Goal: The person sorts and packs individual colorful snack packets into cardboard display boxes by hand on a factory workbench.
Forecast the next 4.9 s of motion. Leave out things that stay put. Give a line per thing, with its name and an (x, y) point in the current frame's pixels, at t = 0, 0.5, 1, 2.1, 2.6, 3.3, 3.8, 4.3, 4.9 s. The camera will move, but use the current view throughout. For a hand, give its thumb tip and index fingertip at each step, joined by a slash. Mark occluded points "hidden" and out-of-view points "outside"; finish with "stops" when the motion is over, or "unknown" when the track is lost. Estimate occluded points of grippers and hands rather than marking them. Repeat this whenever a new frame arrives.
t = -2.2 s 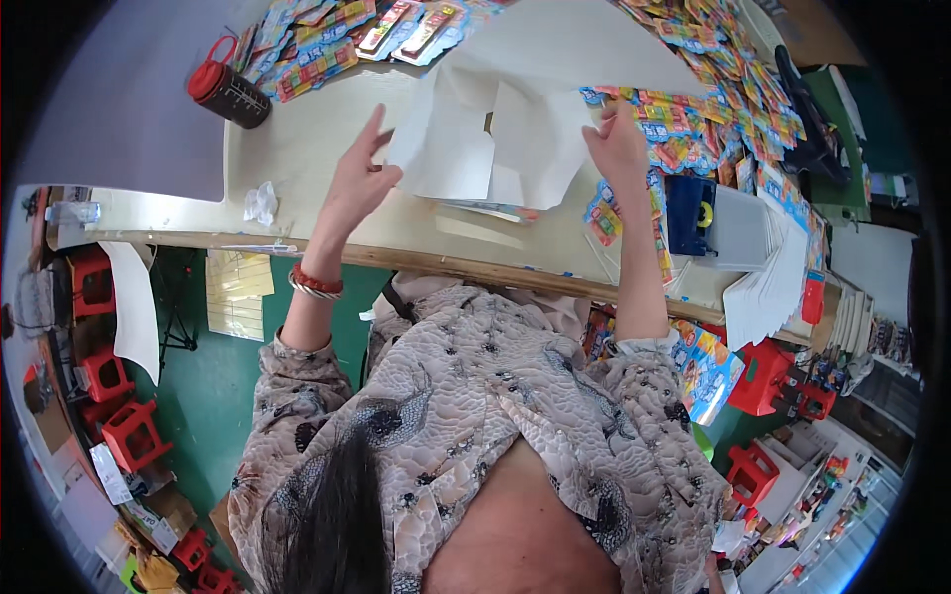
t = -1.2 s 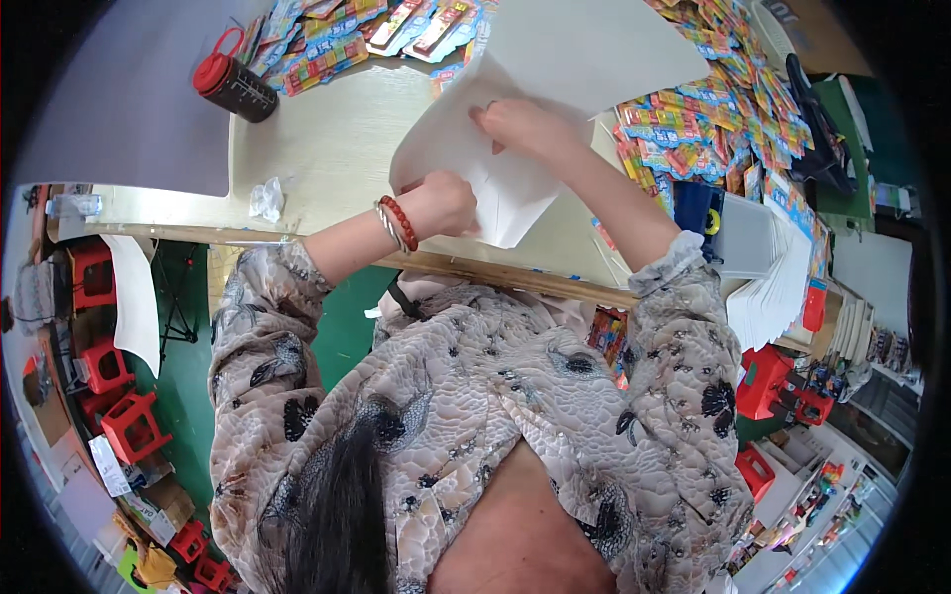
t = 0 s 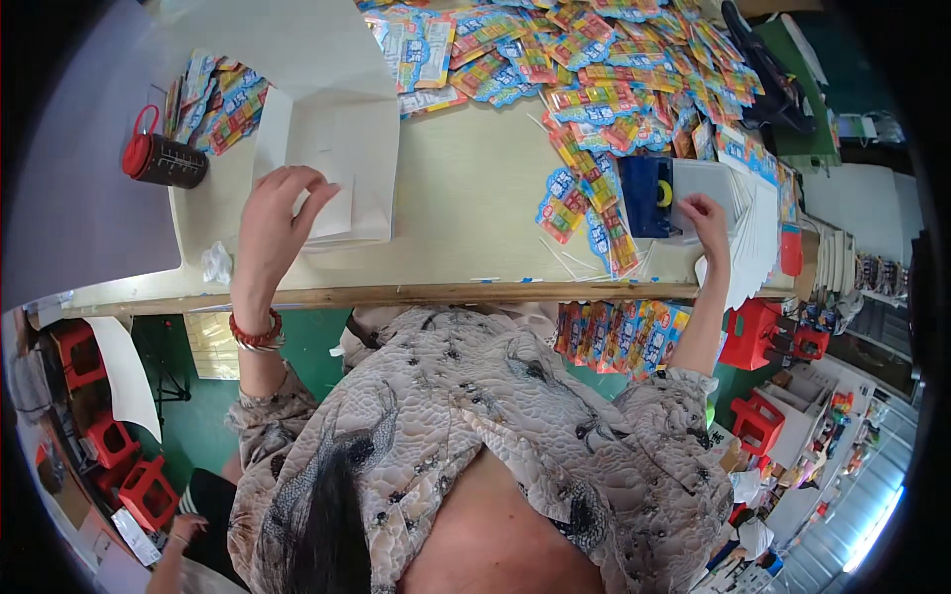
white cardboard display box with lid: (330, 166) (328, 166) (331, 165) (326, 155) (279, 178) stops
clear ribbed plastic tray insert: (703, 193) (706, 194) (717, 201) (322, 159) (285, 200) stops
left hand: (336, 192)/(318, 190) (324, 190)/(322, 191) (326, 192)/(323, 187) (393, 200)/(377, 161) (299, 209)/(290, 180) (586, 21)/(584, 1) (605, 22)/outside (571, 54)/(557, 26) (496, 52)/(466, 21)
right hand: (680, 202)/(682, 205) (684, 201)/(683, 206) (747, 218)/(745, 218) (344, 103)/(337, 98) (695, 64)/(713, 77) (742, 83)/(738, 89) (687, 66)/(686, 65) (595, 45)/(599, 47) (631, 50)/(631, 60)

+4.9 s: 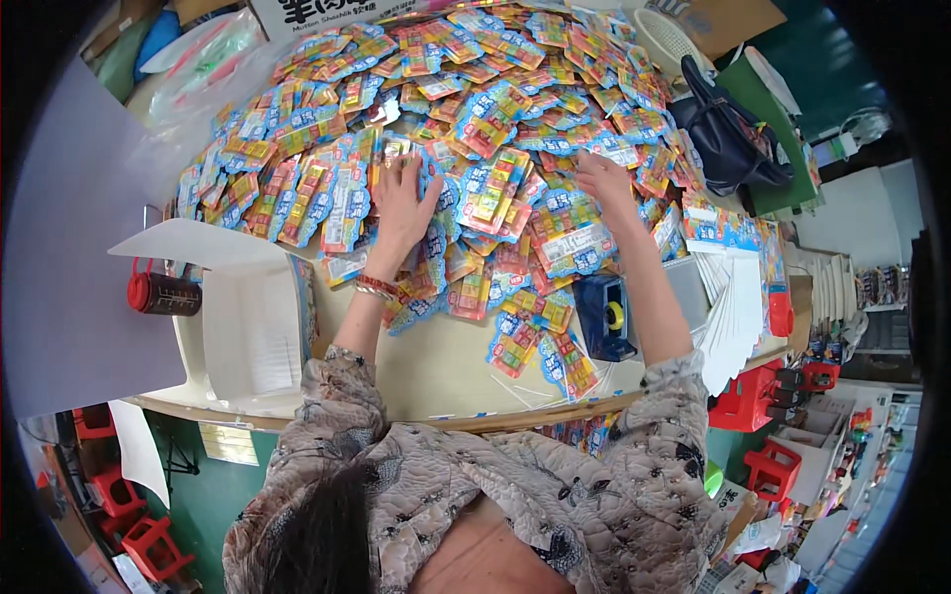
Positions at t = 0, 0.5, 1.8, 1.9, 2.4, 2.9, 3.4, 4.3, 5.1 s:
stack of colorful snack packets: (490, 119) (512, 109) (536, 120) (535, 140) (478, 301) (464, 317) (427, 356) (425, 372) (434, 380)
left hand: (441, 186)/(412, 153) (497, 144)/(479, 98) (532, 155)/(510, 120) (527, 183)/(506, 143) (458, 320)/(434, 280) (418, 282)/(406, 219) (413, 374)/(338, 317) (428, 399)/(346, 328) (414, 410)/(399, 357)
right hand: (578, 153)/(586, 158) (551, 102)/(562, 109) (539, 124)/(537, 123) (525, 155)/(526, 150) (487, 336)/(493, 282) (470, 337)/(487, 276) (456, 376)/(433, 307) (449, 399)/(444, 330) (486, 313)/(479, 302)

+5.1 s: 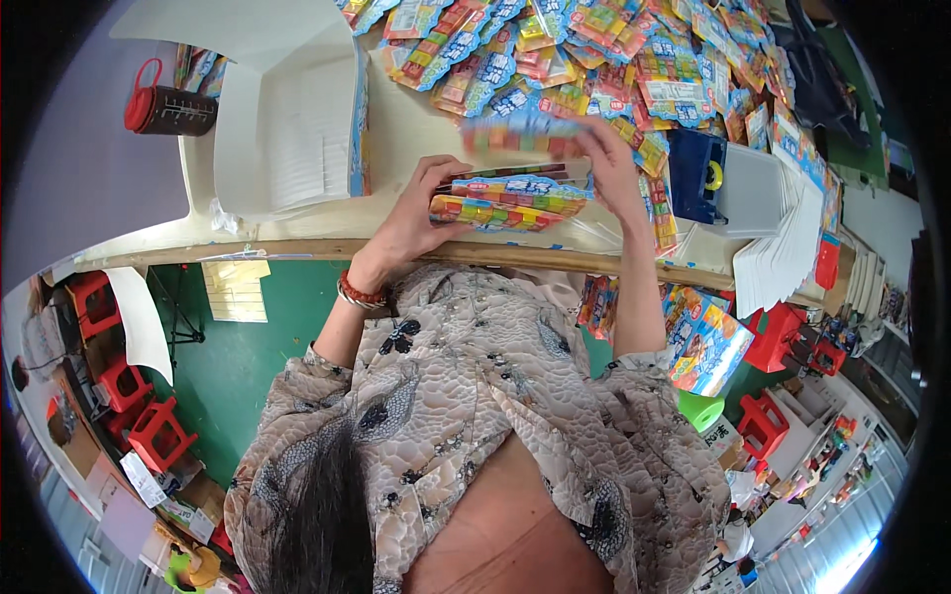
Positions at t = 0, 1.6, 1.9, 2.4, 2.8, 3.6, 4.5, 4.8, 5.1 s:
left hand: (471, 235)/(464, 167) (485, 234)/(467, 130) (484, 234)/(463, 132) (474, 217)/(446, 122) (481, 222)/(445, 115) (471, 226)/(465, 156) (478, 226)/(465, 135) (475, 226)/(460, 146) (474, 223)/(426, 113)
right hand: (576, 132)/(567, 120) (496, 226)/(475, 191) (539, 223)/(548, 200) (572, 146)/(569, 131) (569, 168)/(545, 149) (640, 51)/(617, 19) (601, 103)/(579, 58) (617, 129)/(619, 105) (548, 146)/(535, 130)

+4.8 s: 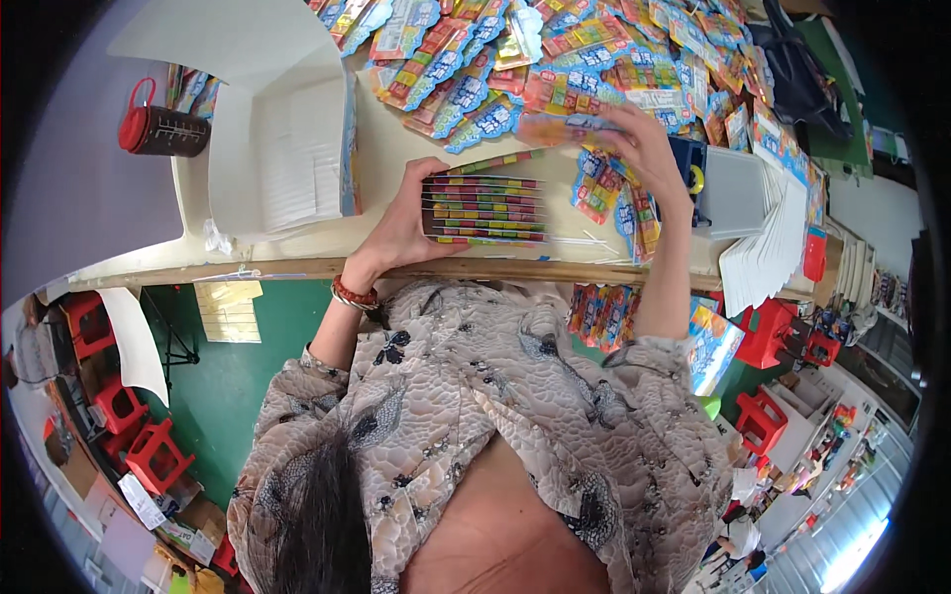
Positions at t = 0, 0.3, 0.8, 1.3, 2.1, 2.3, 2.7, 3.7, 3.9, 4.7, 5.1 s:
stack of colorful snack packets: (483, 206) (480, 202) (488, 192) (472, 198) (467, 198) (468, 200) (467, 199) (469, 193) (470, 191) (465, 199) (450, 235)
left hand: (463, 242)/(445, 165) (461, 238)/(412, 134) (462, 234)/(430, 134) (449, 243)/(411, 139) (447, 240)/(406, 138) (447, 240)/(405, 137) (448, 242)/(399, 134) (451, 248)/(402, 139) (447, 240)/(400, 132) (447, 246)/(412, 142) (416, 267)/(397, 161)
right hand: (597, 141)/(599, 117) (530, 161)/(518, 146) (572, 194)/(572, 150) (578, 195)/(546, 130) (535, 197)/(531, 141) (532, 200)/(530, 142) (531, 196)/(528, 145) (530, 175)/(536, 146) (529, 176)/(535, 146) (504, 246)/(519, 160) (503, 259)/(520, 167)

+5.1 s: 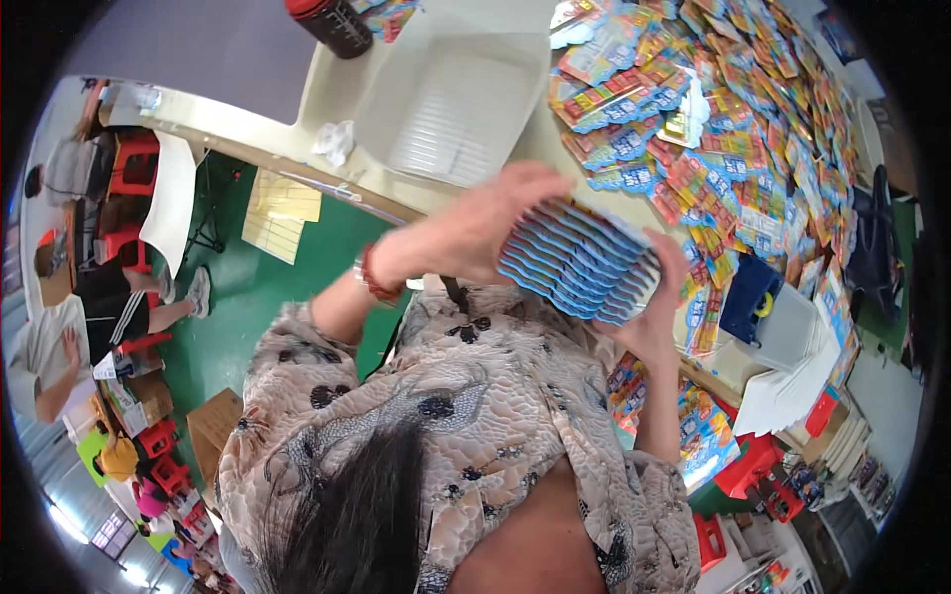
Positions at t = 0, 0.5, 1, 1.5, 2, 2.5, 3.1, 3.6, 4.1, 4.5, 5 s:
white cardboard display box with lid: (453, 101) (453, 101) (453, 101) (453, 101) (518, 115) (480, 84) (464, 85) stops
clear ribbed plastic tray insert: (453, 119) hidden hidden hidden (523, 96) (480, 64) (472, 73) stops
stack of colorful snack packets: (580, 261) (479, 122) (495, 149) (487, 151) (513, 150) (497, 121) (469, 119) stops
bunch of colorful snack packets: hidden hidden hidden hidden hidden hidden hidden (707, 6) outside (695, 6) (660, 40)
left hand: (527, 273)/(567, 174) (432, 157)/(459, 59) (447, 173)/(476, 96) (461, 181)/(491, 116) (467, 192)/(514, 103) (455, 155)/(478, 73) (703, 126)/(697, 88) (685, 12)/(671, 20) outside/(678, 2) (693, 16)/(688, 18) (657, 64)/(654, 68)
right hand: (595, 301)/(651, 232) (514, 178)/(545, 80) (524, 180)/(527, 169) (520, 173)/(529, 162) (519, 166)/(527, 152) (532, 81)/(536, 70) (750, 126)/(758, 125) (733, 48)/(749, 43) (702, 21)/(711, 16) (694, 39)/(713, 28) (658, 112)/(691, 82)

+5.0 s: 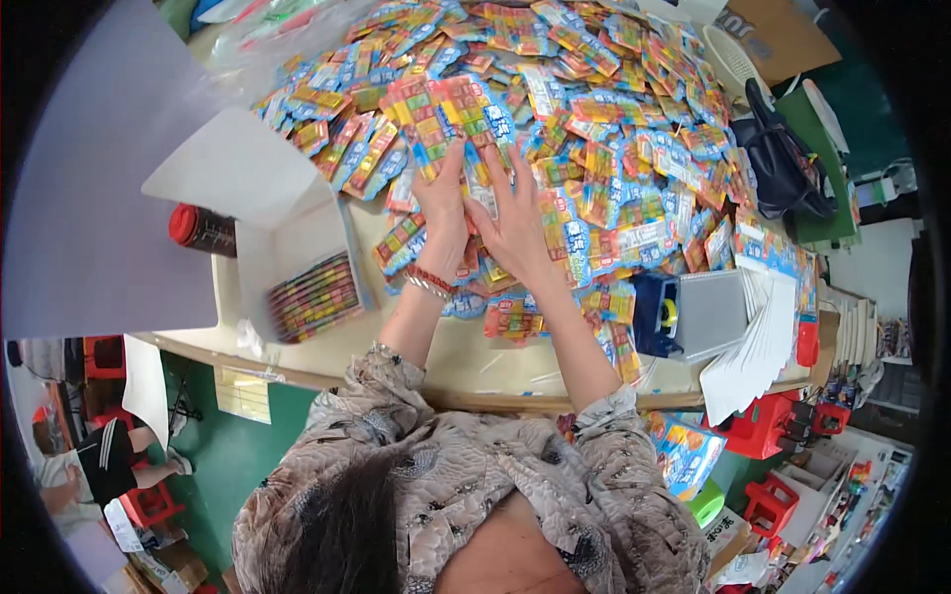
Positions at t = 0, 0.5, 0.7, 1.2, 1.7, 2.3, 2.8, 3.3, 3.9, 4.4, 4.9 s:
bunch of colorful snack packets: (450, 122) (435, 203) (435, 199) (430, 195) (447, 202) (429, 207) (429, 203) (411, 195) (402, 190) (459, 214) (442, 351)
left hand: (459, 147)/(461, 152) (437, 213)/(432, 207) (436, 213)/(431, 209) (440, 235)/(456, 240) (410, 228)/(421, 225) (421, 225)/(422, 217) (434, 204)/(437, 201) (427, 219)/(423, 205) (426, 215)/(436, 197) (438, 314)/(394, 268) (434, 380)/(374, 311)
right hand: (473, 200)/(491, 149) (521, 214)/(545, 189) (482, 227)/(516, 189) (463, 209)/(481, 189) (498, 173)/(519, 147) (465, 185)/(475, 161) (487, 249)/(481, 201) (451, 182)/(427, 185) (396, 189)/(422, 169) (485, 256)/(484, 194) (481, 365)/(466, 322)

